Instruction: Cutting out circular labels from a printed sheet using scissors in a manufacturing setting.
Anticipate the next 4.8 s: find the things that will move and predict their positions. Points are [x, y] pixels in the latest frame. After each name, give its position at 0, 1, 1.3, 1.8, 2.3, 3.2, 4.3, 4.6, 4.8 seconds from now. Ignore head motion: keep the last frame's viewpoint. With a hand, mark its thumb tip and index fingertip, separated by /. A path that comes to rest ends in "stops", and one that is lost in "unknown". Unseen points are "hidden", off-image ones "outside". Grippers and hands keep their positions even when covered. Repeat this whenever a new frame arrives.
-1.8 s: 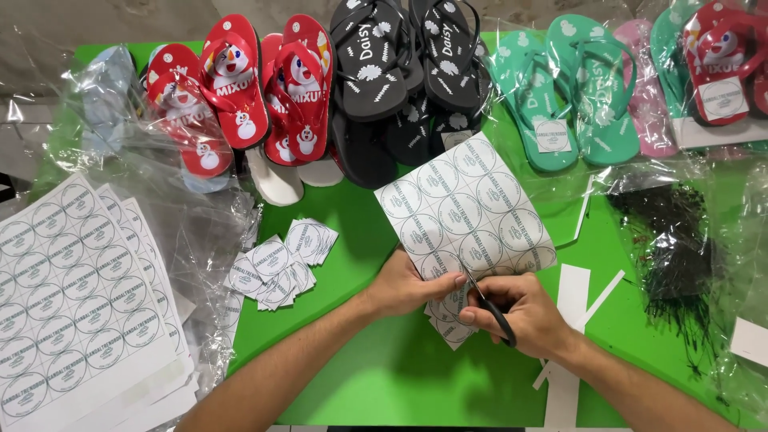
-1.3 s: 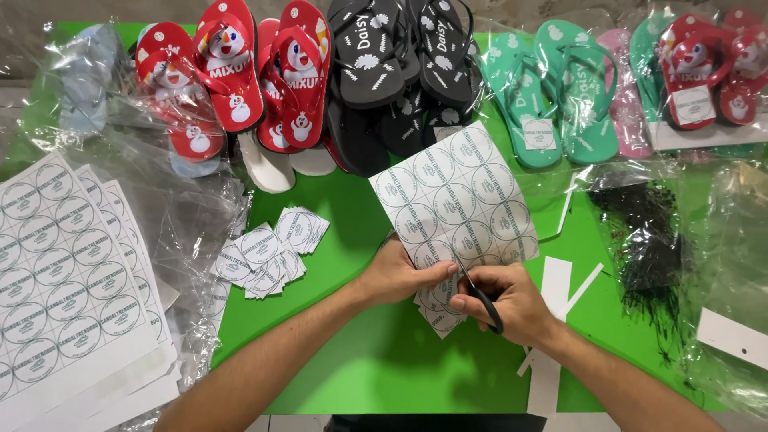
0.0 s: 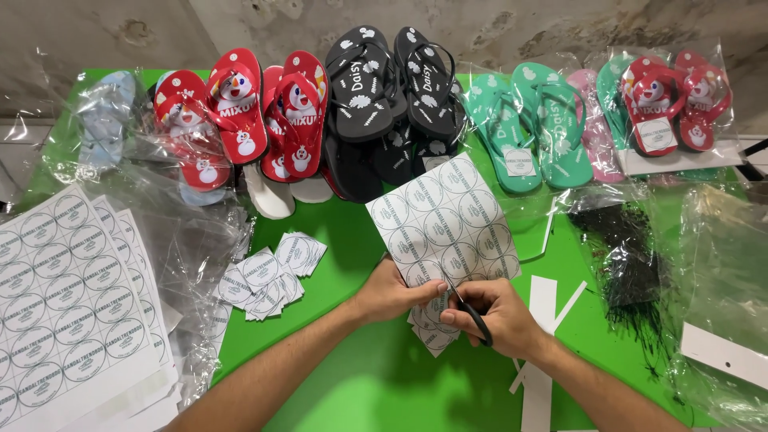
left hand: [444, 285]/[431, 292] [443, 282]/[434, 286] [442, 282]/[434, 285] [443, 281]/[438, 283] [443, 280]/[439, 282] [444, 284]/[434, 288] [446, 276]/[439, 282] [443, 282]/[438, 286] [446, 273]/[442, 271]

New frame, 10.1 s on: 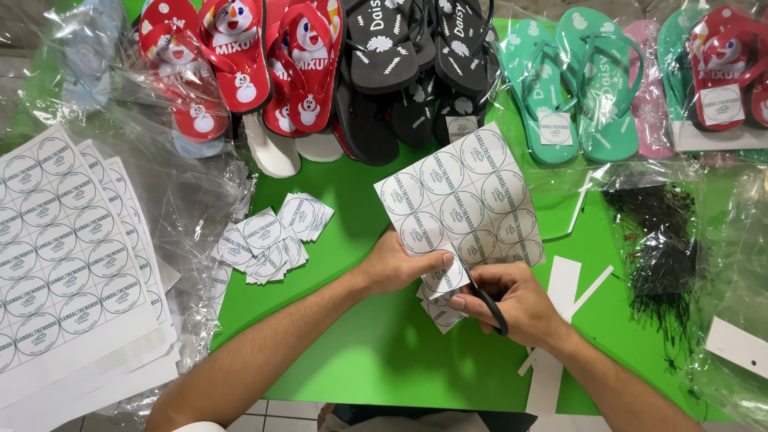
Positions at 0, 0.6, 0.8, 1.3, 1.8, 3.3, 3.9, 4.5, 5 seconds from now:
black-handled scissors: [479, 294] [482, 294] [482, 295] [533, 252] [553, 251] [497, 273] [486, 271] stops
partly cut sheet of round labels: [460, 204] [455, 206] [450, 197] [447, 185] [468, 197] [439, 151] [430, 158] stops
left hand: [453, 256]/[456, 248] [440, 236]/[445, 231] [440, 223]/[437, 228] [446, 243]/[444, 250] [384, 207]/[456, 223] [430, 210]/[432, 193] [430, 214]/[429, 201] stops
right hand: [452, 303]/[463, 306] [453, 305]/[461, 304] [455, 307]/[462, 306] [493, 258]/[504, 245] [513, 243]/[537, 230] [468, 291]/[480, 266] [460, 281]/[464, 280] stops

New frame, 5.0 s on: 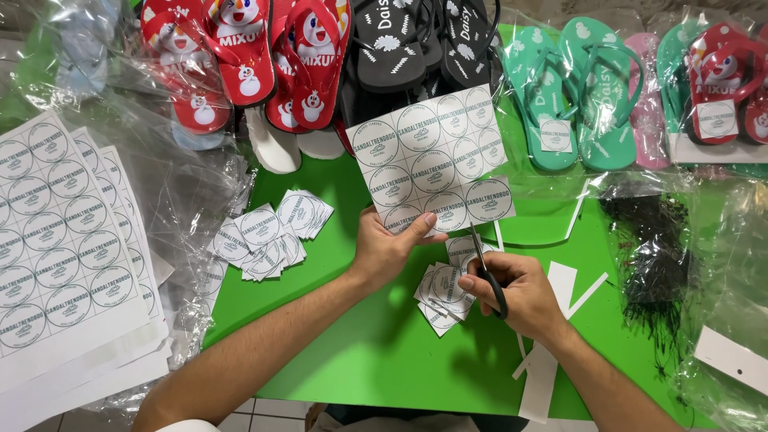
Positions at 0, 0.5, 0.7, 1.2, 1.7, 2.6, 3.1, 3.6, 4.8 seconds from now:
partly cut sheet of round labels: [432, 161] [433, 165] [433, 164] [436, 166] [438, 168] [441, 170] stops

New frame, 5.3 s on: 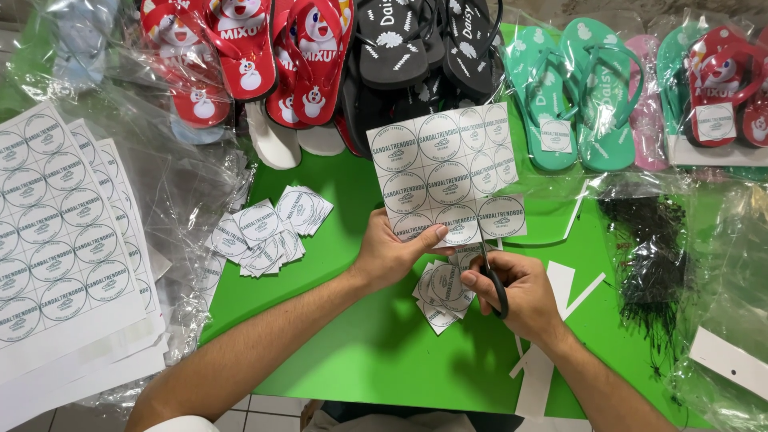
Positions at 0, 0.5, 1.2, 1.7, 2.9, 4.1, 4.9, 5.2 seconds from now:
partly cut sheet of round labels: [446, 175] [448, 177] [448, 179] [449, 180] [452, 187] stops
left hand: [443, 228]/[447, 207] [445, 231]/[450, 212] [447, 232]/[450, 213] [448, 232]/[452, 213] [448, 236]/[454, 219] [449, 241]/[454, 224] stops

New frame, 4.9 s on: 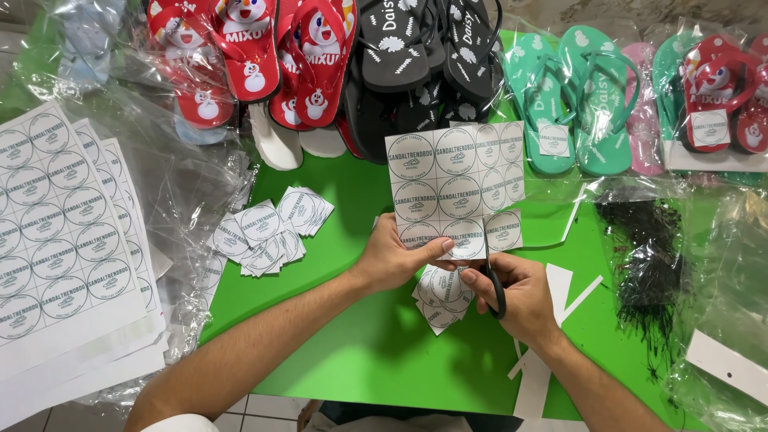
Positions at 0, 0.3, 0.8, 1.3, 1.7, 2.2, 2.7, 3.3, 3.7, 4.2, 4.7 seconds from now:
black-handled scissors: [488, 268] [490, 267] [489, 267] [488, 268] [489, 267] [487, 273] [552, 257] [588, 274] [544, 257] [533, 252] [493, 271]
partly cut sheet of round labels: [456, 190] [455, 192] [455, 192] [454, 193] [455, 193] [457, 194] [473, 187] [488, 193] [460, 196] [456, 200] [465, 213]
left hand: [451, 244]/[456, 227] [451, 244]/[458, 229] [450, 244]/[457, 230] [451, 245]/[458, 231] [449, 244]/[457, 229] [445, 239]/[452, 224] [444, 238]/[452, 228] [442, 245]/[448, 220] [450, 243]/[447, 243] [409, 215]/[445, 203] [458, 250]/[448, 202]
right hand: [459, 272]/[463, 277] [460, 272]/[464, 277] [461, 271]/[463, 276] [459, 272]/[462, 276] [460, 271]/[462, 273] [459, 278]/[465, 282] [519, 248]/[523, 247] [552, 247]/[580, 247] [499, 248]/[529, 235] [488, 254]/[512, 237] [451, 281]/[467, 255]

